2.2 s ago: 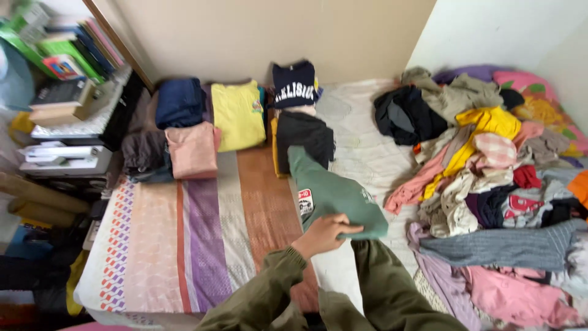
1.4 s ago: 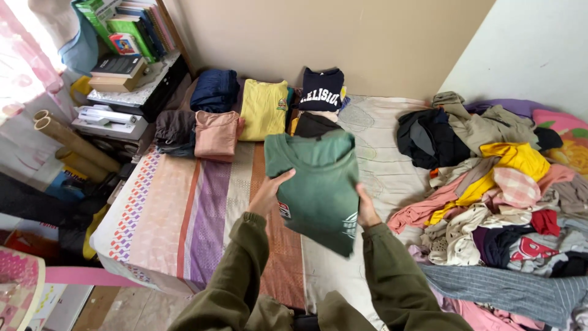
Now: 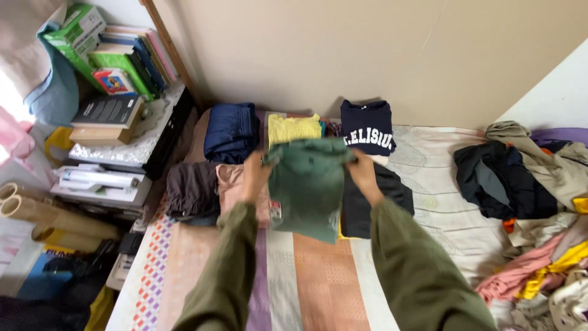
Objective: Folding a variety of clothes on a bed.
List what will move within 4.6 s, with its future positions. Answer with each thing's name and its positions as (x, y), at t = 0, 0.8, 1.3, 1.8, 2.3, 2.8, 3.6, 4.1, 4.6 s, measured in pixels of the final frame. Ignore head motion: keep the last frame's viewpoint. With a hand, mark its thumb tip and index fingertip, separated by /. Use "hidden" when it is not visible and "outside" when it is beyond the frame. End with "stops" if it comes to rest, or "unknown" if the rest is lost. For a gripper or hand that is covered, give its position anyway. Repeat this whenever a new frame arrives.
green folded t-shirt: (307, 188) (296, 141) stops
left hand: (276, 158)/(268, 148) (312, 160)/(309, 137) (469, 209)/(484, 181) outside outside outside outside outside outside
right hand: (344, 160)/(346, 148) (350, 170)/(357, 153) (542, 261)/(568, 247) outside outside outside outside outside outside

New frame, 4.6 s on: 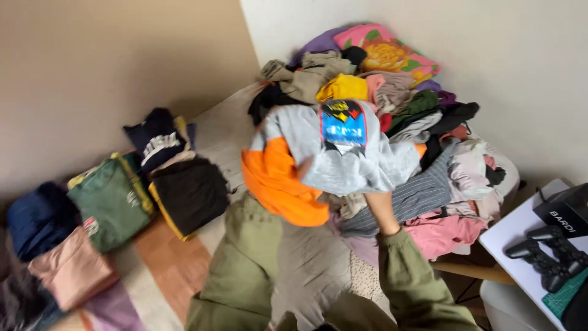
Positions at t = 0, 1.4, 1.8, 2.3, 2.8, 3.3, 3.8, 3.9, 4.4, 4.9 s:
gray and orange t-shirt: (326, 161) (214, 279) (221, 268) (205, 285) (201, 286) (207, 276) (186, 281) (174, 276) (202, 266) (142, 285)
left hand: (300, 146)/(298, 129) (230, 276)/(208, 259) (176, 272)/(160, 267) (130, 302)/(126, 290) (152, 291)/(141, 275) (140, 292)/(129, 278) (54, 280)/(50, 274) (31, 273)/(22, 271) (61, 259)/(59, 254) outside
right hand: (362, 175)/(381, 160) (203, 243)/(205, 239) (248, 179)/(248, 179) (250, 216)/(250, 201) (253, 207)/(247, 201) (253, 180)/(255, 176) (251, 167)/(252, 159) (248, 161)/(250, 154) (266, 158)/(255, 146) (256, 201)/(262, 183)

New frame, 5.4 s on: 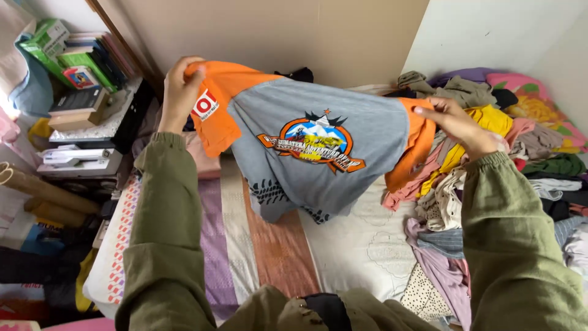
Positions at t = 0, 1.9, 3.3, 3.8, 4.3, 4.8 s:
gray and orange t-shirt: (311, 145) (424, 146) (305, 229) (311, 223) (321, 233) (325, 237)
left hand: (205, 69)/(204, 63) (323, 178)/(327, 175) (224, 271)/(222, 275) (232, 279)/(225, 272) (260, 256)/(250, 246) (279, 200)/(277, 196)
right hand: (419, 111)/(419, 115) (534, 71)/(523, 73) (388, 254)/(394, 253) (418, 238)/(422, 245) (414, 247)/(434, 243) (386, 193)/(396, 187)

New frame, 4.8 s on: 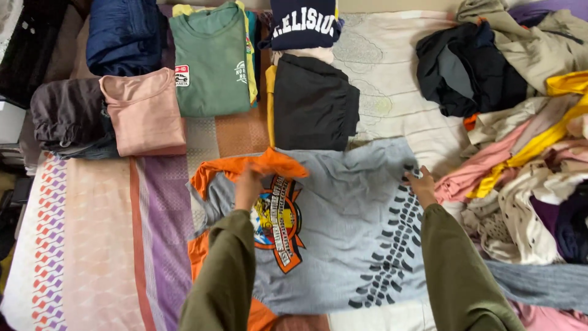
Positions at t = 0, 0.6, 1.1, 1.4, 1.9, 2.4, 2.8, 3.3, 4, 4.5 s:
gray and orange t-shirt: (317, 225) (330, 208) (320, 215) (322, 235) (325, 240) (322, 237) (323, 231) (321, 223) (321, 228) (318, 227)
left hand: (259, 175)/(257, 167) (208, 81)/(207, 75) (193, 136)/(192, 135) (193, 264)/(207, 249) (221, 174)/(213, 181) (202, 170)/(206, 174) (208, 158)/(212, 159) (244, 196)/(230, 183) (255, 287)/(245, 263) (226, 312)/(240, 299)
right hand: (405, 172)/(418, 164) (451, 134)/(456, 130) (445, 157)/(448, 152) (439, 212)/(442, 208) (423, 184)/(436, 183) (437, 167)/(438, 170) (428, 171)/(438, 169) (403, 188)/(419, 180) (422, 256)/(445, 255) (442, 257)/(443, 247)

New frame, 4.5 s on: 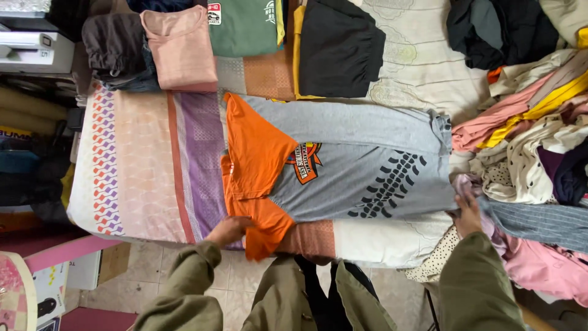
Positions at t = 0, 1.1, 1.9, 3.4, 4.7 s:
gray and orange t-shirt: (335, 164) (343, 138) (340, 127) (328, 117) (331, 120)
left hand: (246, 233)/(259, 224) (283, 130)/(280, 111) (277, 118)/(276, 100) (232, 82)/(240, 82) (239, 113)/(224, 110)
right hand: (456, 198)/(458, 190) (403, 142)/(416, 126) (283, 135)/(280, 118) (296, 114)/(291, 114) (289, 116)/(295, 112)

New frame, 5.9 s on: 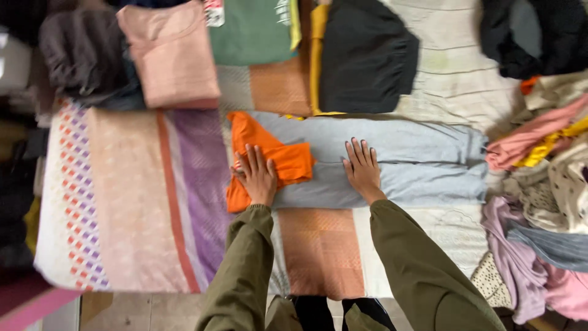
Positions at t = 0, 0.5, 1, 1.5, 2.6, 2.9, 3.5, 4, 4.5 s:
gray and orange t-shirt: (354, 164) (350, 166) (341, 162) (337, 164) (296, 157) (297, 154) (292, 155) (291, 156) (294, 164)
left hand: (272, 159)/(259, 145) (385, 163)/(380, 144) (449, 170)/(450, 152) (458, 157)/(442, 152) (250, 168)/(240, 148) (271, 129)/(259, 127) (267, 136)/(254, 122) (294, 157)/(285, 139) (265, 163)/(241, 154)
right hand: (345, 161)/(347, 142) (437, 166)/(449, 149) (456, 167)/(472, 172) (433, 172)/(440, 162) (272, 184)/(279, 154) (266, 189)/(264, 177) (296, 163)/(299, 141) (307, 158)/(317, 139) (348, 148)/(367, 146)

